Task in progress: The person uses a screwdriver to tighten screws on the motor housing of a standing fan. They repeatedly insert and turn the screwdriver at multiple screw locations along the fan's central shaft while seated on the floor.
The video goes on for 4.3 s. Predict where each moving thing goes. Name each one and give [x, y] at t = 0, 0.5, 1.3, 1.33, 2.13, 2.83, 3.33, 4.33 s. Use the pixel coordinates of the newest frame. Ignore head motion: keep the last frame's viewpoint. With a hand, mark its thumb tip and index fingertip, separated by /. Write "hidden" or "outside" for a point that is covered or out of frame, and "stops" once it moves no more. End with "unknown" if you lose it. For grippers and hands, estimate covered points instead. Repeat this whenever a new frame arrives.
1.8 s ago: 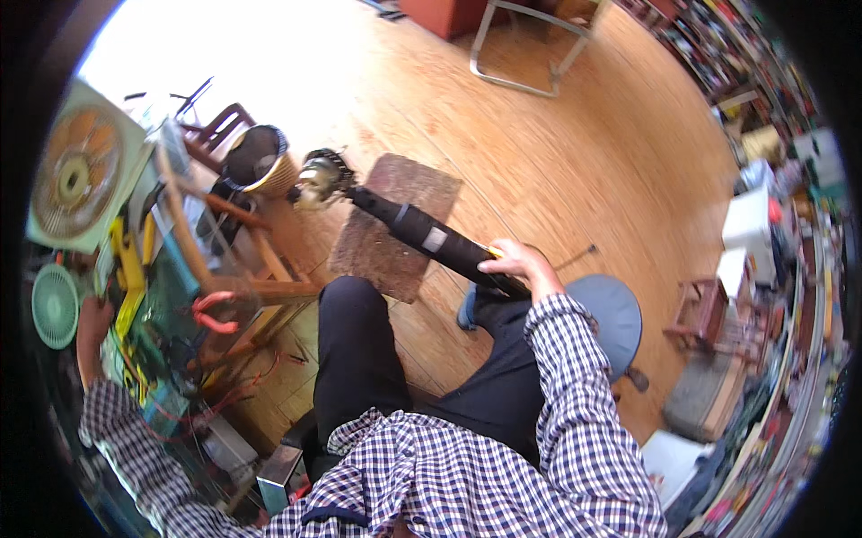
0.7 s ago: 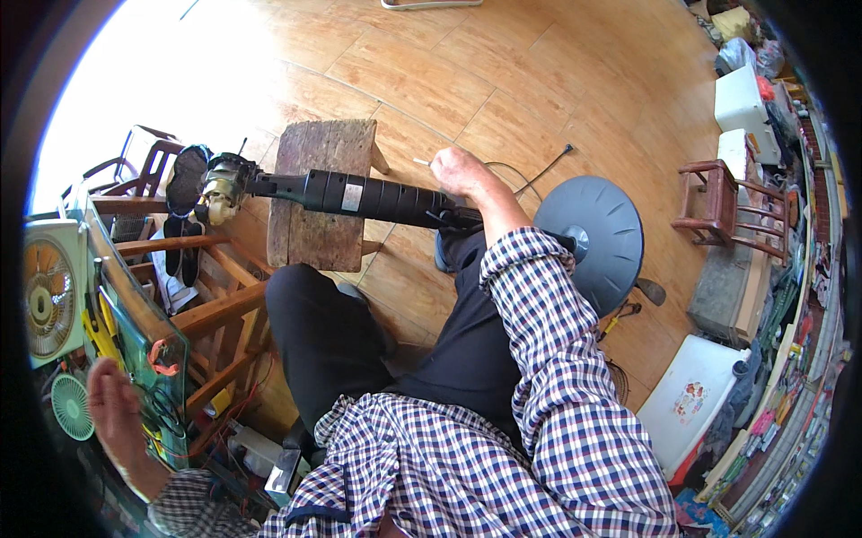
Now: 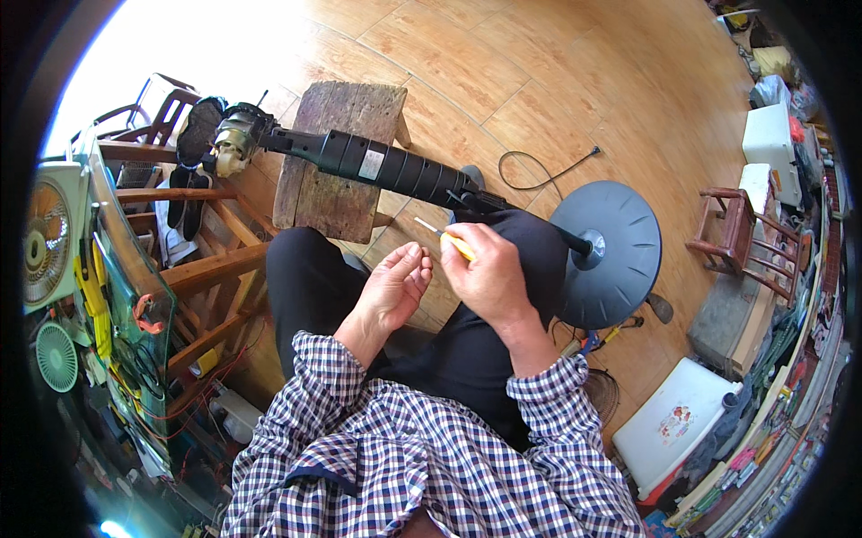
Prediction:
yellow-handled screwdriver: [451, 241] [421, 264] [424, 256] [423, 257] [440, 219] [447, 187] [448, 178] [442, 175]
small screw: [426, 250] [386, 249] [387, 242] [388, 241] [423, 198] [442, 173] [445, 169] hidden
left hand: [410, 247]/[414, 246] [375, 250]/[378, 249] [378, 240]/[379, 237] [379, 239]/[380, 236] [408, 189]/[415, 189] [432, 177]/[430, 172] [434, 177]/[432, 173] [416, 192]/[417, 189]
right hand: [449, 242]/[453, 234] [420, 265]/[428, 267] [415, 260]/[422, 247] [414, 261]/[421, 249] [439, 230]/[445, 216] [452, 196]/[453, 186] [452, 187]/[453, 178] [441, 183]/[448, 178]

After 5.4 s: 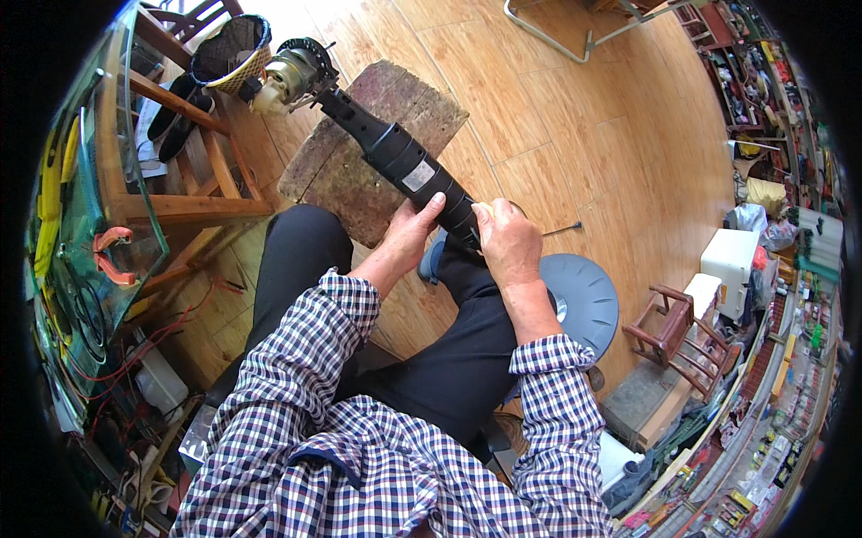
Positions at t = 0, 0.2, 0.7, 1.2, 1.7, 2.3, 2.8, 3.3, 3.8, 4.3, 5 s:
right hand: [481, 211]/[493, 209] [484, 206]/[497, 207] [480, 196]/[502, 200] [475, 196]/[497, 201] [474, 200]/[497, 202] [485, 204]/[502, 210] [478, 207]/[492, 209] [475, 208]/[489, 204] [483, 198]/[493, 205] [483, 199]/[493, 212] [497, 200]/[498, 208]

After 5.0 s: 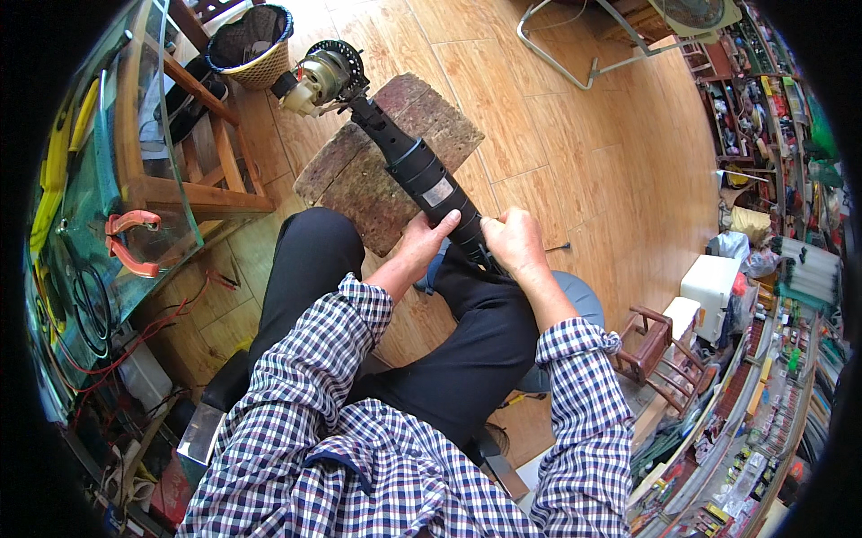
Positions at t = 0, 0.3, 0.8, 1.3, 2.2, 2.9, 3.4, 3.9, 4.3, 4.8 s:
yellow-handled screwdriver: [486, 221] [485, 224] [482, 220] [484, 224] [503, 213] [521, 205] [530, 213] [533, 208] [514, 246] [452, 322]
left hand: [459, 210]/[454, 207] [459, 211]/[454, 208] [458, 210]/[454, 207] [455, 210]/[450, 206] [395, 259]/[392, 243] unknown
right hand: [498, 219]/[499, 227] [488, 228]/[496, 229] [487, 232]/[492, 226] [489, 224]/[490, 225] [490, 207]/[492, 217] [524, 205]/[523, 209] [528, 207]/[529, 211] [522, 205]/[523, 210] [504, 236]/[507, 234] [447, 323]/[453, 309]

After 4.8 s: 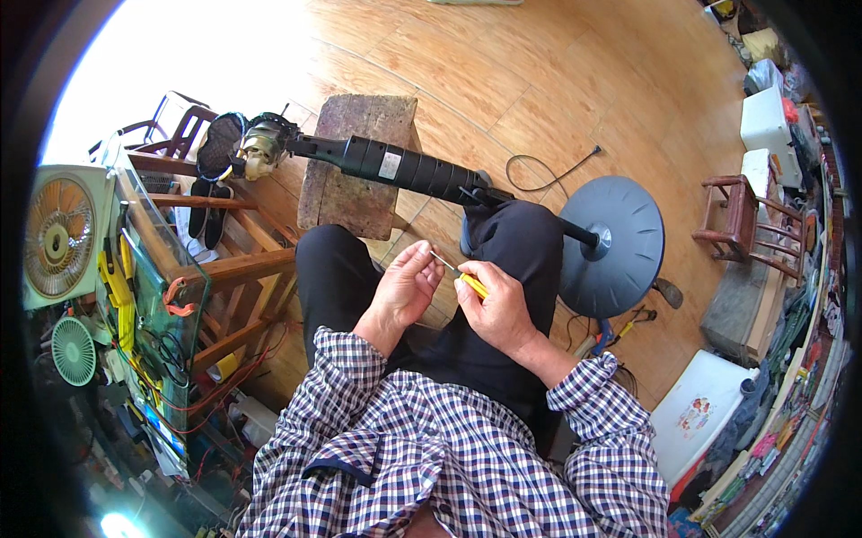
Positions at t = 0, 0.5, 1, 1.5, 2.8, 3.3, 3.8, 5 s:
yellow-handled screwdriver: [469, 281] [470, 282] [471, 281] [467, 278] [454, 221] [452, 215] [451, 209] [458, 203]
small screw: [431, 252] [434, 256] [434, 255] [435, 254] [450, 205] [451, 202] [450, 201] hidden
left hand: [421, 247]/[426, 246] [416, 248]/[425, 246] [419, 249]/[427, 247] [421, 248]/[429, 249] [438, 196]/[451, 197] [443, 197]/[457, 197] [443, 195]/[453, 199] [449, 202]/[460, 199]
right hand: [463, 283]/[465, 268] [463, 286]/[466, 270] [465, 284]/[467, 269] [463, 283]/[462, 269] [458, 236]/[462, 222] [454, 229]/[456, 215] [453, 219]/[454, 207] [452, 204]/[461, 197]

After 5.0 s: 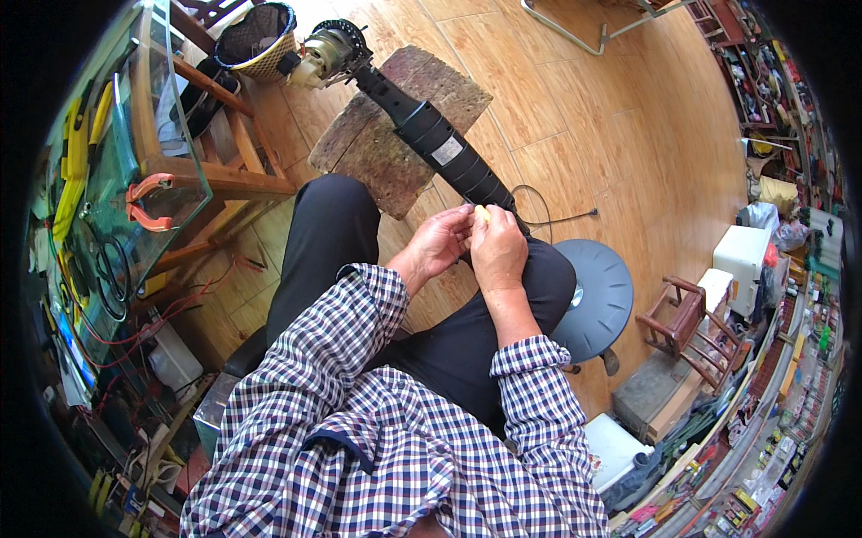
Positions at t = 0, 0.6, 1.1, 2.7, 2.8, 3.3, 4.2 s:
left hand: [464, 206]/[475, 207] [462, 207]/[467, 201] [471, 220]/[476, 217] [454, 263]/[456, 259] stops
right hand: [476, 213]/[484, 209] [475, 219]/[486, 220] [476, 208]/[491, 213] [481, 192]/[502, 198] [480, 191]/[500, 196] [490, 201]/[510, 203] [484, 198]/[501, 201]

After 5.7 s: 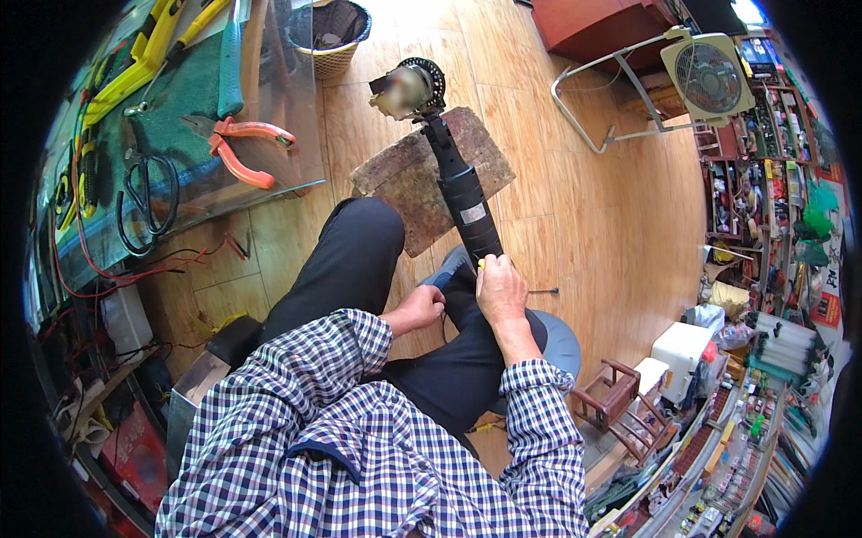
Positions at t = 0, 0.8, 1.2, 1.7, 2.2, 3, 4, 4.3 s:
left hand: [442, 306]/[441, 303] [442, 302]/[443, 300] [441, 302]/[443, 301] [437, 302]/[438, 298] [436, 304]/[436, 302] [431, 300]/[432, 298] [423, 298]/[423, 295] [420, 294]/[420, 291]

